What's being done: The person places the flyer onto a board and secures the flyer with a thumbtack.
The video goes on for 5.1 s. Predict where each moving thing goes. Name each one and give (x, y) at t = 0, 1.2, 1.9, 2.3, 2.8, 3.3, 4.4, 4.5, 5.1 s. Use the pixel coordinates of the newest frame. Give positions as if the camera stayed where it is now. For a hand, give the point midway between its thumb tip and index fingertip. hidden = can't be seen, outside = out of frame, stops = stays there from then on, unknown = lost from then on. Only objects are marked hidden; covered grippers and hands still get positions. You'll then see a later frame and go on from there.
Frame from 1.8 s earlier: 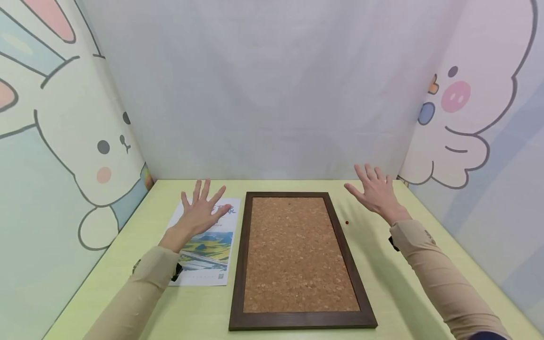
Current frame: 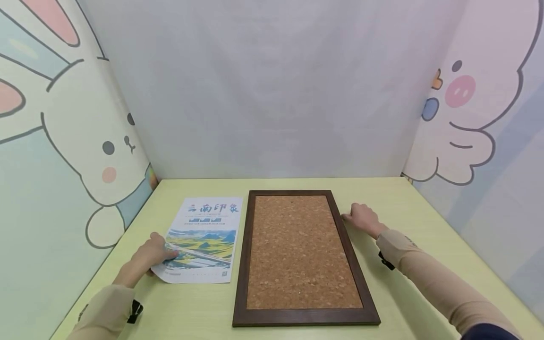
white flyer with landscape picture: (204, 235) (201, 225) (224, 205) (246, 207) (267, 217) (281, 227) (294, 239) stops
left hand: (162, 253) (159, 235) (184, 221) (208, 224) (231, 233) (248, 241) (265, 252) stops

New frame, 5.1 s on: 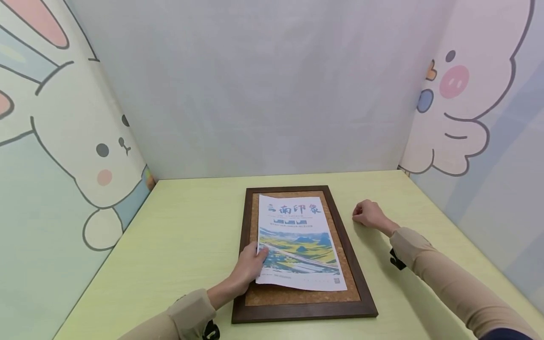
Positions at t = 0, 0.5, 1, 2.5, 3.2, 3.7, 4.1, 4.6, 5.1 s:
left hand: (266, 250) (258, 255) (273, 258) (274, 260) unknown
right hand: (357, 219) (358, 219) (356, 218) (296, 194) (294, 197) stops

